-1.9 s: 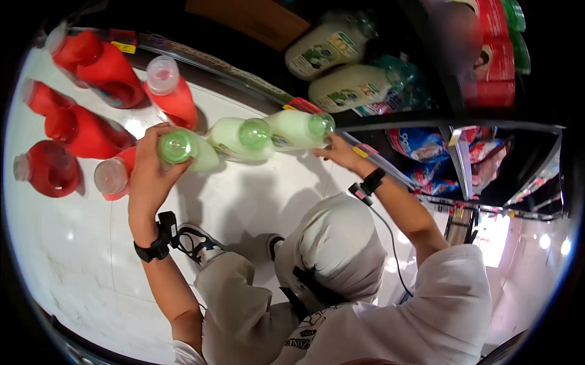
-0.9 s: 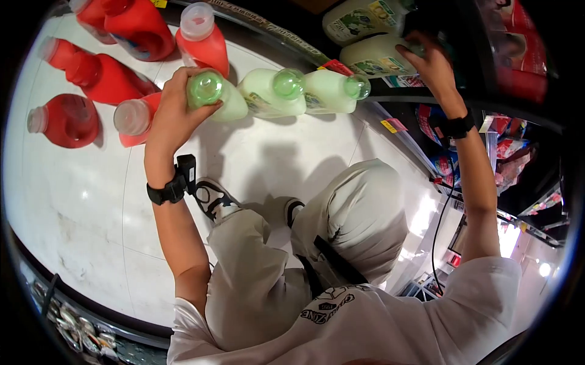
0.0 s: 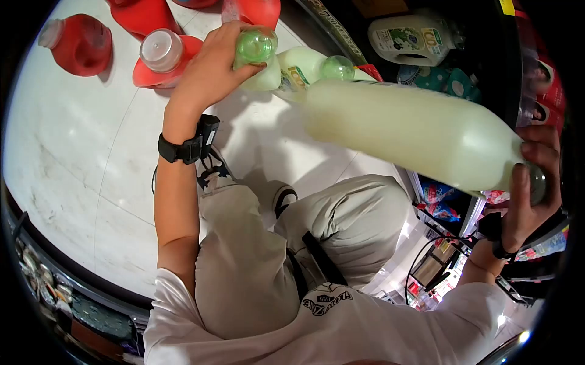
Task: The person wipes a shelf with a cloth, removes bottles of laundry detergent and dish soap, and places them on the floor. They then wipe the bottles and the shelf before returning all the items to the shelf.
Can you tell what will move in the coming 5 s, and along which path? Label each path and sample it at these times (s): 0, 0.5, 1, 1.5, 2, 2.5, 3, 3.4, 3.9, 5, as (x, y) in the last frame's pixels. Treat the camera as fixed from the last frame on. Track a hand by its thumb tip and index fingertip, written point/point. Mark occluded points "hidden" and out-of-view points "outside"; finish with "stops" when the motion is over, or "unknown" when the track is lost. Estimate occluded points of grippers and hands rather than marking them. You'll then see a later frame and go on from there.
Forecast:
pale green dish soap bottle: (420, 135) (315, 121) (286, 126) (287, 133) stops
pale green dish soap bottle: (411, 39) (411, 39) (411, 39) (415, 41) (411, 41) (424, 47) (434, 110) (422, 145) (337, 131) (349, 135)
pale green dish soap bottle: hidden hidden hidden hidden hidden hidden (404, 31) (404, 31) hidden (426, 28)
left hand: (257, 61)/(252, 30) (253, 64)/(249, 31) (257, 64)/(258, 29) (246, 63)/(253, 21) (250, 64)/(252, 26) (251, 61)/(253, 28) (251, 63)/(255, 27) (245, 67)/(250, 35) (240, 69)/(244, 35) (244, 66)/(247, 30)
right hand: (506, 168)/(518, 145) (329, 132)/(337, 113) (310, 153)/(314, 126) (459, 32)/(477, 27) (441, 35)/(452, 30) (468, 65)/(480, 51) (503, 154)/(522, 134) (475, 170)/(492, 149) (364, 136)/(374, 122) (446, 29)/(461, 20)

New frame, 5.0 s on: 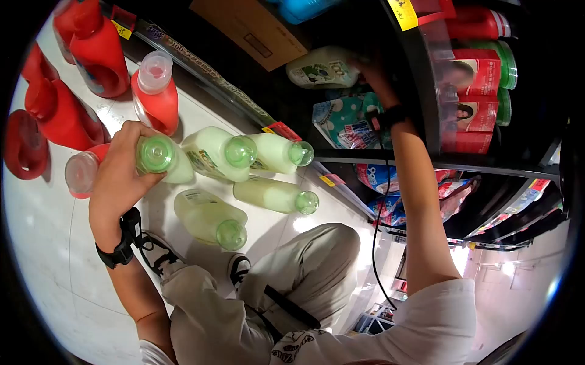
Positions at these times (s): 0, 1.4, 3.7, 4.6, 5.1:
pale green dish soap bottle: (324, 68) (205, 331) hidden (159, 205) (162, 208)
left hand: (156, 170)/(149, 135) (172, 267)/(121, 231) unknown
right hand: (348, 59)/(363, 42) outside/(438, 349) unknown

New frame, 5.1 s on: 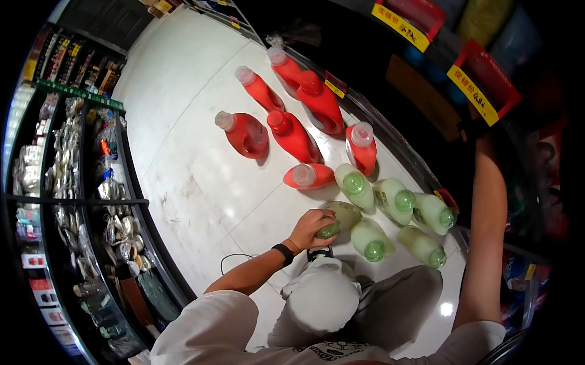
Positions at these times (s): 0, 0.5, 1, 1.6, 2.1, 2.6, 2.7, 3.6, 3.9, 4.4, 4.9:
left hand: (333, 235)/(334, 219) (311, 242)/(319, 216) outside/(197, 358) (123, 338)/(126, 332) (109, 321)/(113, 315) (76, 261)/(83, 255) (72, 243)/(79, 239) unknown
right hand: (464, 74)/(471, 64) (414, 290)/(409, 282) outside outside outside unknown

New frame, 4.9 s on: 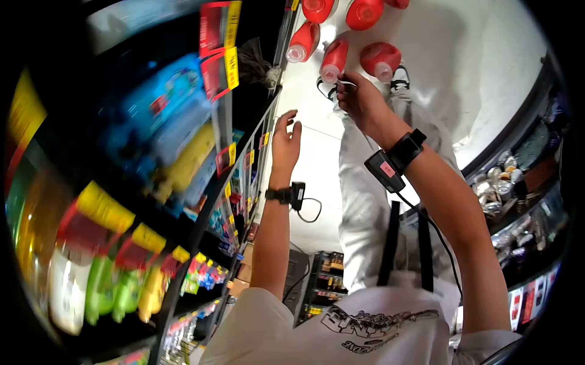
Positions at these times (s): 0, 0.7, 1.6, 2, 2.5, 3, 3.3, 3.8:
gray cleaning cloth: (256, 64) (248, 59) (234, 73) (224, 63) (221, 23) (259, 9) (262, 7) outside
left hand: (297, 109)/(291, 99) (270, 61)/(257, 52) (243, 64)/(231, 65) (224, 56)/(213, 59) (226, 4)/(213, 2) (279, 14)/(274, 0) (273, 14)/(268, 1) outside
right hand: (342, 66)/(335, 72) (276, 68)/(273, 67) (269, 47)/(287, 35) (270, 49)/(286, 36) (270, 51)/(286, 39) (273, 41)/(284, 38) stops

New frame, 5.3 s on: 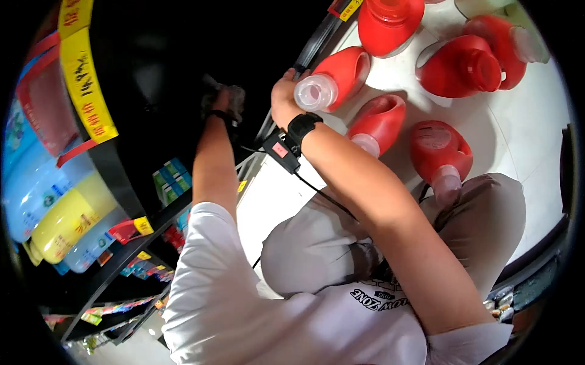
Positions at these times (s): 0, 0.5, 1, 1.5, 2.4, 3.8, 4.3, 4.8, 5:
gray cleaning cloth: (224, 98) (230, 84) (237, 127) (240, 132) stops
red detergent bottle with clear cap: (335, 78) (335, 78) (335, 78) (324, 81) (229, 91) outside stops
left hand: (215, 75)/(209, 75) (245, 83)/(234, 70) (237, 96)/(228, 88) (335, 106)/(308, 60) (197, 107)/(178, 103) outside outside outside outside
right hand: (285, 66)/(302, 71) (245, 82)/(259, 80) (395, 8)/(374, 15) (362, 42)/(348, 53) (336, 73)/(335, 72) (371, 47)/(362, 52) (384, 62)/(372, 65) (446, 38)/(439, 41) (429, 40)/(426, 43)

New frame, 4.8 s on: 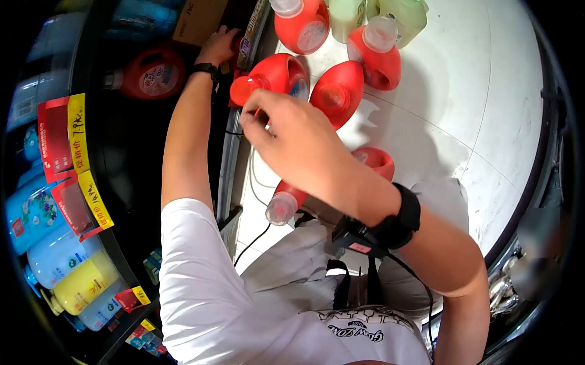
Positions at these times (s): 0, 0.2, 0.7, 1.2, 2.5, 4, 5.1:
red detergent bottle with clear cap: (287, 200) (287, 200) (287, 200) (287, 200) (287, 200) (297, 185) (207, 184)
red and yellow price tag: (239, 43) (222, 49) (249, 34) (245, 30) (255, 48) hidden (242, 49)
left hand: (232, 45)/(236, 32) (211, 37)/(210, 29) (243, 34)/(237, 20) (226, 28)/(223, 26) (248, 69)/(247, 58) (289, 229)/(283, 188) (191, 206)/(159, 199)
right hand: (252, 115)/(259, 114) (253, 118)/(261, 117) (252, 96)/(259, 96) (244, 97)/(250, 99) (282, 36)/(276, 37) (273, 49)/(274, 59) (290, 45)/(292, 49)

